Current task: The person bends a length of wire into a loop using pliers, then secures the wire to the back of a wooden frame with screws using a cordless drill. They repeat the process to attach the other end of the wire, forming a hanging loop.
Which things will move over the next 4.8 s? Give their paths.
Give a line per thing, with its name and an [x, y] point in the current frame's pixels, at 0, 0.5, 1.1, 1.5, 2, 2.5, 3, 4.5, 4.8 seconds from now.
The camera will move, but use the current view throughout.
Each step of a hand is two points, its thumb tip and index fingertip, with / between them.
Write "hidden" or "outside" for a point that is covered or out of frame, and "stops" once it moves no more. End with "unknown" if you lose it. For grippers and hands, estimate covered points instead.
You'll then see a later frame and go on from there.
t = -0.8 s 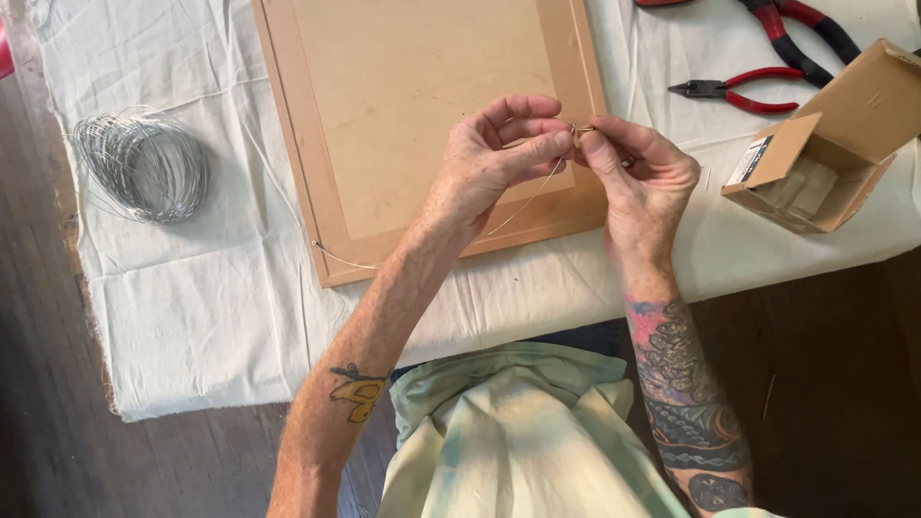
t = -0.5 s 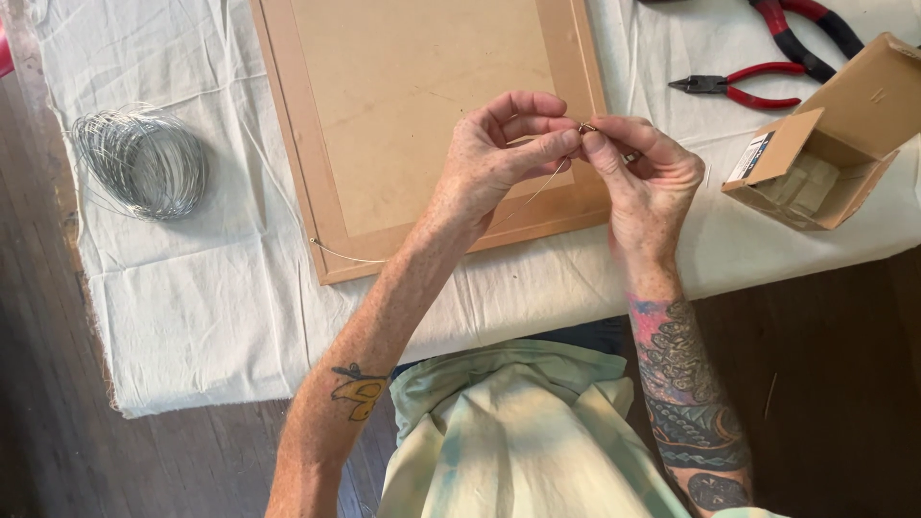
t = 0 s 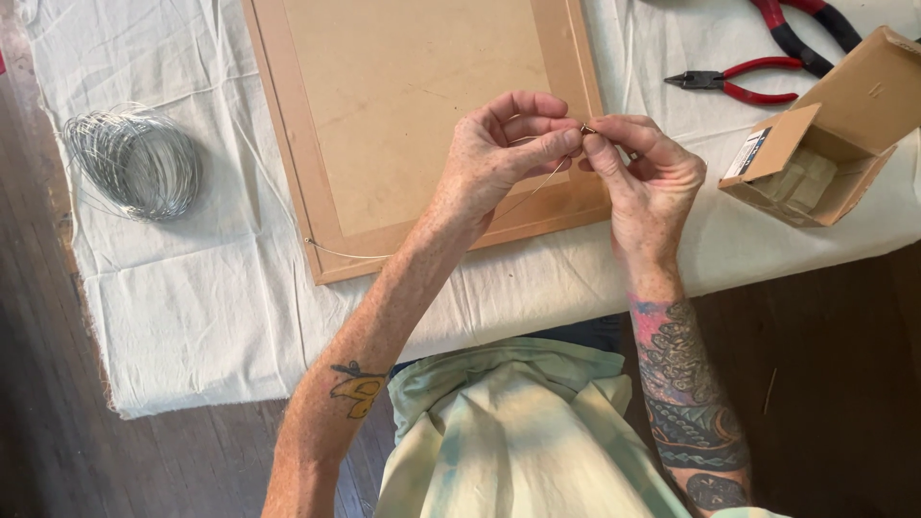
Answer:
length of thin silver wire: [501, 213] [395, 253] [399, 255] [416, 254] [433, 247] [438, 249] [444, 242] [448, 215] [451, 213]
small brass screw: [587, 129] [592, 133] [592, 138] [592, 146] [588, 158] [593, 165] hidden hidden hidden
left hand: [572, 138]/[561, 116] [578, 140]/[567, 120] [580, 146]/[567, 127] [585, 159]/[570, 125] [580, 168]/[575, 129] [595, 169]/[591, 148] [595, 176]/[598, 137] [599, 172]/[595, 169] [596, 171]/[593, 168]
right hand: [587, 139]/[592, 128] [593, 140]/[598, 130] [593, 144]/[601, 132] [593, 148]/[604, 143] [590, 160]/[599, 155] [601, 164]/[599, 161] [605, 156]/[611, 158] [598, 207]/[612, 165] [599, 204]/[611, 166]

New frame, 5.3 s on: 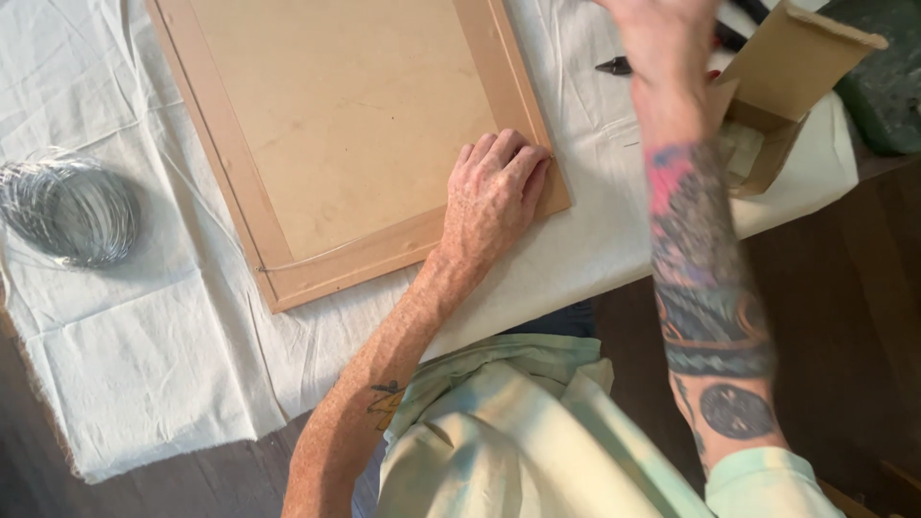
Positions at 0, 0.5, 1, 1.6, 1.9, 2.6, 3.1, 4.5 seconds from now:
length of thin silver wire: [403, 223] [393, 226] [391, 236] [386, 237] [385, 236] [393, 237] stops
orange and black cordless drill: hidden outside [735, 126] [679, 119] [672, 116] [624, 119] [625, 120] [636, 122]
left hand: [542, 161]/[540, 161] [542, 162]/[536, 163] [540, 161]/[529, 169] [538, 160]/[526, 176] [536, 161]/[525, 176] [542, 170]/[534, 169] stops

